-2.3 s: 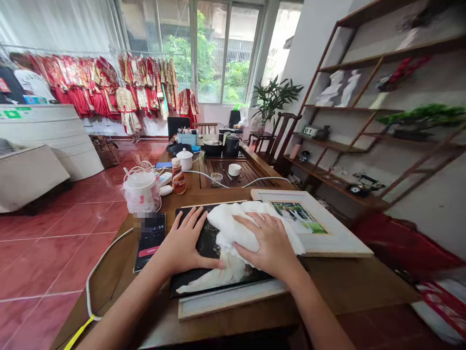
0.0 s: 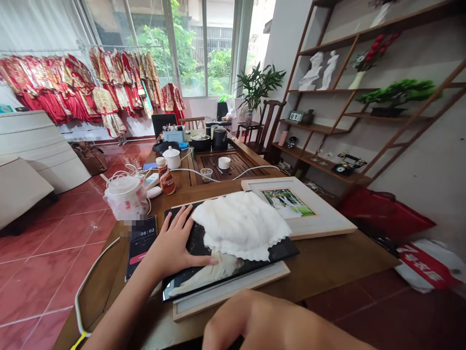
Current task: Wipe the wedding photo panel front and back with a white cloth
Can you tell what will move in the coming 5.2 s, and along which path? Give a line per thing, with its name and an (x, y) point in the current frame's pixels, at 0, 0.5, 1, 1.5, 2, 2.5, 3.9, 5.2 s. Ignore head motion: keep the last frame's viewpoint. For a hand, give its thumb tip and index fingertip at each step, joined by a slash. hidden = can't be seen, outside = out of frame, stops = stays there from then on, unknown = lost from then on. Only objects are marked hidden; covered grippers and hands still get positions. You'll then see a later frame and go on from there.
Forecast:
white cloth: (240, 224) (240, 224) (240, 224) (234, 220) (243, 233) (238, 231) (234, 223) (235, 219)
left hand: (210, 259)/(200, 212) (211, 260)/(202, 211) (206, 251)/(200, 212) unknown

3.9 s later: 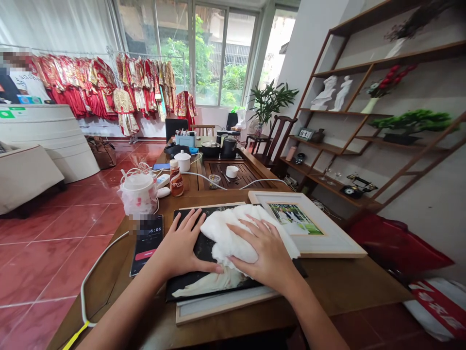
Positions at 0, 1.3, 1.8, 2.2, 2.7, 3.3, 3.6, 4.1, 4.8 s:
white cloth: (247, 231) (247, 227) (252, 237) (251, 233) (249, 228) (253, 239) (250, 228) (252, 234) (256, 241)
right hand: (233, 258)/(229, 227) (232, 247)/(230, 221) (237, 256)/(233, 227) (235, 254)/(232, 225) (234, 246)/(232, 221) (237, 257)/(234, 228) (234, 248)/(232, 221) (236, 254)/(234, 225) (239, 260)/(236, 230)

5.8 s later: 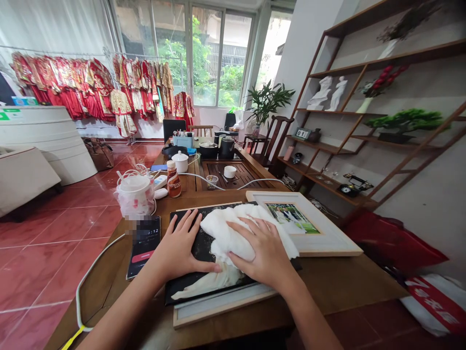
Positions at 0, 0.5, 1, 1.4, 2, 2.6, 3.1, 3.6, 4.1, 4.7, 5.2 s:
white cloth: (247, 231) (247, 234) (252, 244) (244, 227) (246, 232) (252, 243) (250, 239) (246, 227) (250, 242) (250, 244) (247, 233)
right hand: (232, 253)/(228, 224) (233, 255)/(229, 226) (237, 267)/(232, 235) (229, 248)/(227, 222) (232, 252)/(228, 225) (236, 266)/(231, 233) (232, 257)/(230, 228) (230, 245)/(229, 220) (235, 265)/(231, 234) (234, 267)/(230, 234) (232, 252)/(230, 225)

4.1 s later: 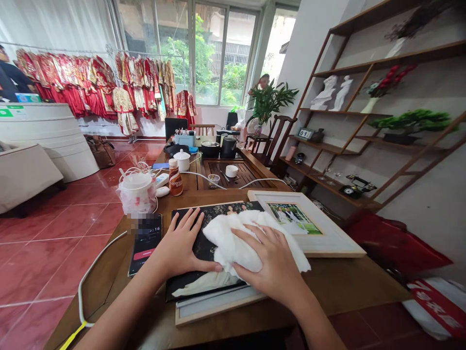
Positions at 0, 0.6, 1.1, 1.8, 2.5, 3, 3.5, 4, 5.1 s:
white cloth: (253, 241) (253, 244) (250, 232) (250, 230) (249, 232) (249, 230) (252, 240) (253, 242) (248, 230)
right hand: (237, 264)/(233, 233) (236, 266)/(233, 233) (234, 252)/(232, 224) (233, 249)/(232, 222) (233, 253)/(231, 224) (235, 252)/(231, 223) (238, 261)/(233, 231) (238, 266)/(234, 233) (234, 247)/(231, 221)

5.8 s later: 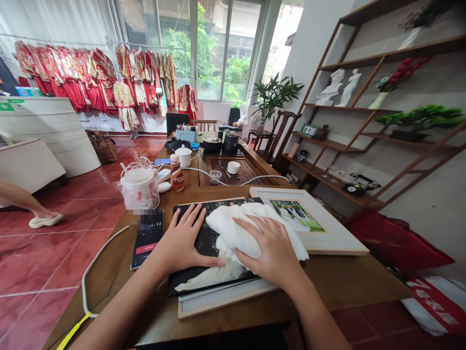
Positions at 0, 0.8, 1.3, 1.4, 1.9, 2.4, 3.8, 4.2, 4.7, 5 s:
white cloth: (253, 231) (254, 231) (258, 242) (256, 237) (257, 240) (253, 226) (254, 227) (259, 241) (257, 238) (256, 232)
right hand: (237, 248)/(235, 220) (238, 247)/(236, 221) (241, 264)/(238, 231) (241, 257)/(237, 227) (238, 260)/(236, 228) (236, 239)/(235, 215) (237, 244)/(236, 217) (241, 258)/(239, 228) (239, 258)/(237, 227) (240, 249)/(238, 222)

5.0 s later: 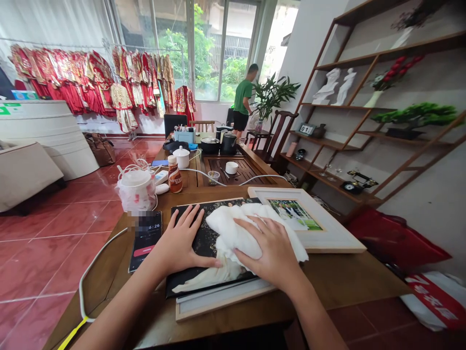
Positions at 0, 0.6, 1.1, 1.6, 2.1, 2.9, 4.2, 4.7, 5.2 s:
white cloth: (253, 232) (259, 243) (254, 232) (252, 231) (258, 243) (256, 241) (250, 230) (248, 221) (256, 242)
right hand: (237, 249)/(236, 222) (240, 260)/(239, 230) (236, 245)/(235, 220) (235, 247)/(234, 220) (239, 264)/(237, 231) (236, 262)/(234, 230) (233, 251)/(231, 222) (231, 236)/(230, 212) (238, 262)/(235, 230)

